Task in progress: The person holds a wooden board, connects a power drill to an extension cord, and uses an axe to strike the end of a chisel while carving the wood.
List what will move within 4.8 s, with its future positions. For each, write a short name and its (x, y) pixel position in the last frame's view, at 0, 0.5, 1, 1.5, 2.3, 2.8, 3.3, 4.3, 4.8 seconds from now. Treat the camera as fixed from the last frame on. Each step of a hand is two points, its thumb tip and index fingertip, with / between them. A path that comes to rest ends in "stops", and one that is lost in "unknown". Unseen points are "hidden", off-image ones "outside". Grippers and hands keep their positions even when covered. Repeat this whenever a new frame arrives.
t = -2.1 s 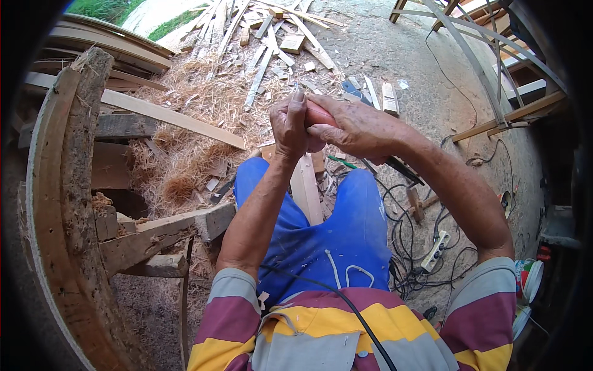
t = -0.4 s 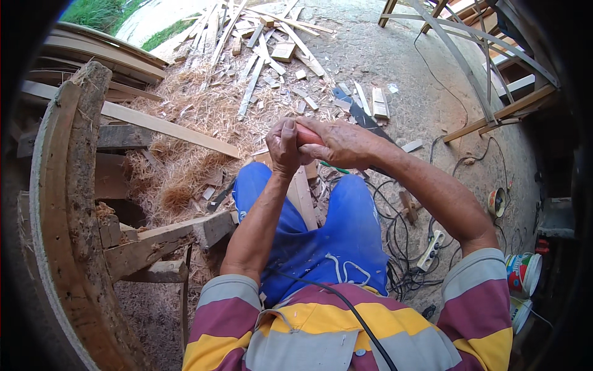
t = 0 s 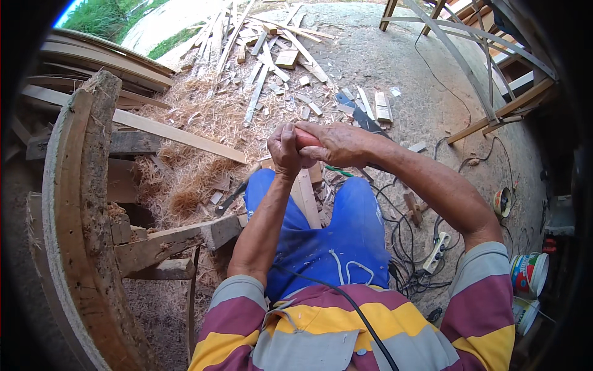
red corded power drill: (309, 141) (308, 139) (306, 124) (305, 116) (307, 117) (304, 117) (309, 123) (309, 132) (307, 127)
left hand: (289, 125)/(303, 134) (288, 125)/(301, 136) (282, 108)/(299, 123) (283, 99)/(306, 115) (284, 98)/(311, 116) (282, 98)/(306, 114) (288, 106)/(308, 120) (289, 118)/(303, 129) (288, 112)/(303, 124)
right hand: (304, 154)/(298, 127) (306, 153)/(299, 127) (301, 138)/(298, 117) (299, 130)/(303, 112) (301, 132)/(295, 103) (299, 131)/(303, 113) (302, 137)/(299, 109) (305, 143)/(298, 119) (302, 138)/(297, 112)

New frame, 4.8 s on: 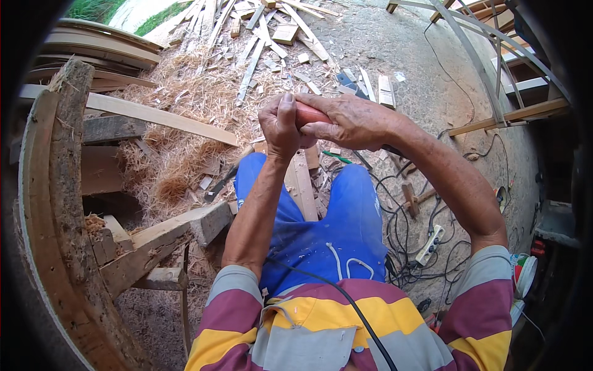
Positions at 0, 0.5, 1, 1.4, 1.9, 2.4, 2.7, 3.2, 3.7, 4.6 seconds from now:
red corded power drill: (311, 116) (312, 95) (311, 97) (314, 97) (315, 100) (310, 108) (308, 112) (309, 112) (310, 108) (313, 89)
left hand: (289, 98)/(306, 112) (280, 71)/(310, 92) (284, 73)/(312, 94) (287, 73)/(316, 96) (292, 78)/(311, 94) (288, 86)/(307, 103) (287, 94)/(306, 107) (288, 97)/(306, 108) (288, 88)/(311, 105) (289, 65)/(313, 86)
right hand: (306, 131)/(300, 98) (302, 113)/(296, 73) (306, 115)/(301, 81) (308, 113)/(300, 78) (305, 116)/(306, 81) (303, 123)/(299, 88) (304, 125)/(296, 94) (305, 127)/(296, 100) (305, 124)/(297, 94) (306, 108)/(299, 71)

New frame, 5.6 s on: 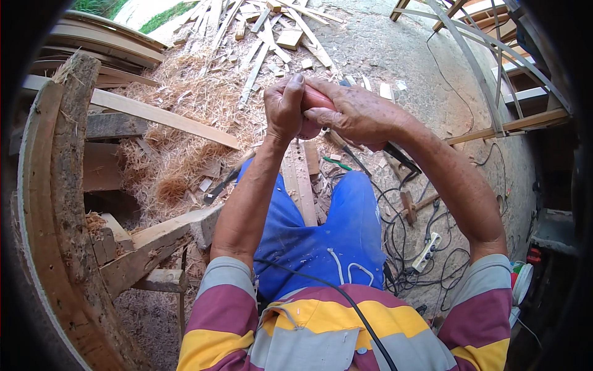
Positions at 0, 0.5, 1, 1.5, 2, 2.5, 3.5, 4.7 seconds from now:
red corded power drill: (318, 100) (309, 110) (313, 113) (312, 108) (327, 87) (321, 92) (315, 102) (316, 101)
left hand: (298, 75)/(321, 98) (289, 91)/(309, 106) (293, 97)/(312, 108) (292, 91)/(314, 103) (303, 62)/(321, 80) (300, 67)/(323, 90) (296, 79)/(315, 99) (294, 79)/(316, 93)
right hand: (310, 114)/(307, 81) (305, 124)/(299, 92) (310, 126)/(301, 97) (308, 124)/(298, 93) (321, 107)/(314, 67) (315, 108)/(312, 78) (307, 117)/(306, 81) (310, 116)/(301, 81)

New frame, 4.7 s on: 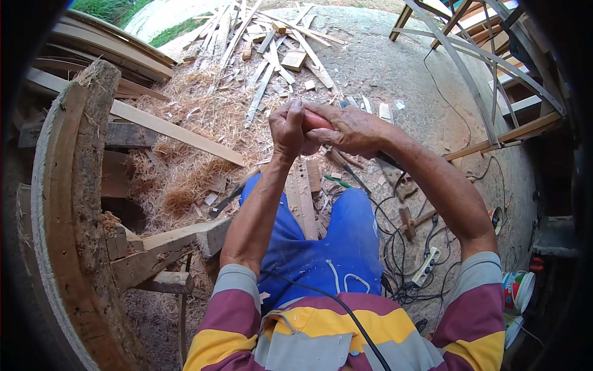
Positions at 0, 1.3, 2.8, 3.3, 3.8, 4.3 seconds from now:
red corded power drill: (317, 122) (317, 106) (315, 111) (360, 80) (362, 103) (337, 108)
wooden board with drilled holes: (299, 197) (299, 197) (299, 197) (299, 197) (299, 184) (298, 191)
left hand: (298, 101)/(317, 114) (299, 85)/(319, 102) (296, 94)/(317, 106) (326, 187)/(324, 154) (322, 188)/(307, 180) (318, 87)/(325, 96)
right hand: (311, 135)/(303, 103) (310, 120)/(310, 95) (312, 126)/(302, 100) (368, 97)/(375, 62) (378, 120)/(383, 90) (333, 125)/(333, 95)

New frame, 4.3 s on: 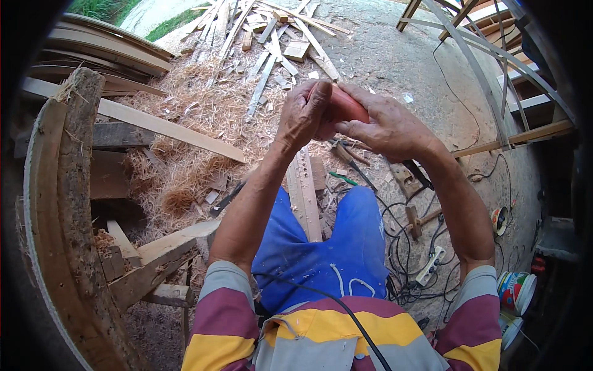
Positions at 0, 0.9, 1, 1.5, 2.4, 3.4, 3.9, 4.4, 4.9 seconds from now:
red corded power drill: (345, 108) (332, 109) (332, 109) (320, 107) (319, 108) (318, 124) (314, 122) (345, 94) (369, 126)
left hand: (324, 84)/(331, 92) (312, 82)/(325, 101) (312, 82)/(324, 102) (299, 81)/(323, 105) (299, 85)/(323, 110) (300, 107)/(317, 121) (300, 112)/(311, 117) (318, 69)/(336, 93) (328, 218)/(327, 188)
right hand: (341, 128)/(341, 93) (325, 126)/(323, 94) (324, 127)/(323, 94) (310, 121)/(324, 102) (308, 122)/(319, 102) (310, 138)/(313, 112) (310, 138)/(304, 112) (338, 126)/(330, 78) (384, 154)/(382, 102)

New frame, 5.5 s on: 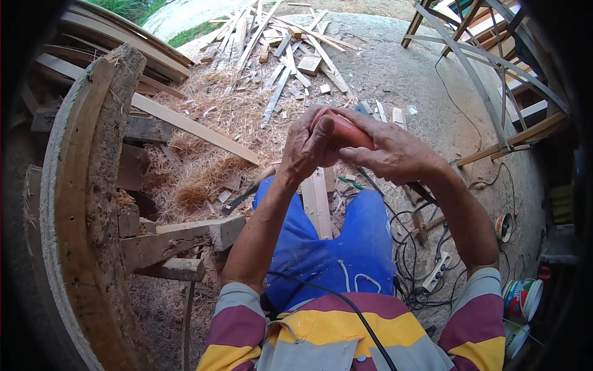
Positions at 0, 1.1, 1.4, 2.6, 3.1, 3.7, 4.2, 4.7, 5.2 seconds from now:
red corded power drill: (347, 134) (329, 136) (328, 136) (316, 153) (324, 158) (325, 150) (332, 135) stops
left hand: (322, 114)/(334, 115) (309, 117)/(320, 134) (303, 116)/(324, 135) (298, 137)/(319, 152) (324, 151)/(316, 143) (308, 133)/(322, 150) (309, 112)/(328, 131) (312, 114)/(324, 131) (306, 113)/(326, 133)
right hand: (345, 154)/(339, 110) (324, 149)/(318, 126) (322, 149)/(317, 127) (312, 168)/(310, 138) (317, 171)/(312, 141) (322, 163)/(315, 132) (328, 150)/(324, 121) stops

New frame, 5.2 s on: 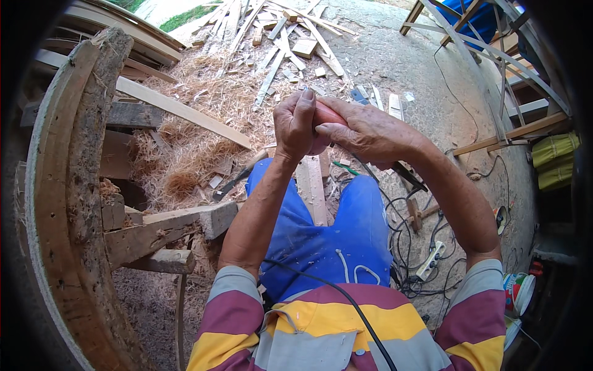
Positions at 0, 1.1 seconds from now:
red corded power drill: (328, 116) (323, 127)
left hand: (303, 93)/(323, 116) (306, 108)/(317, 125)

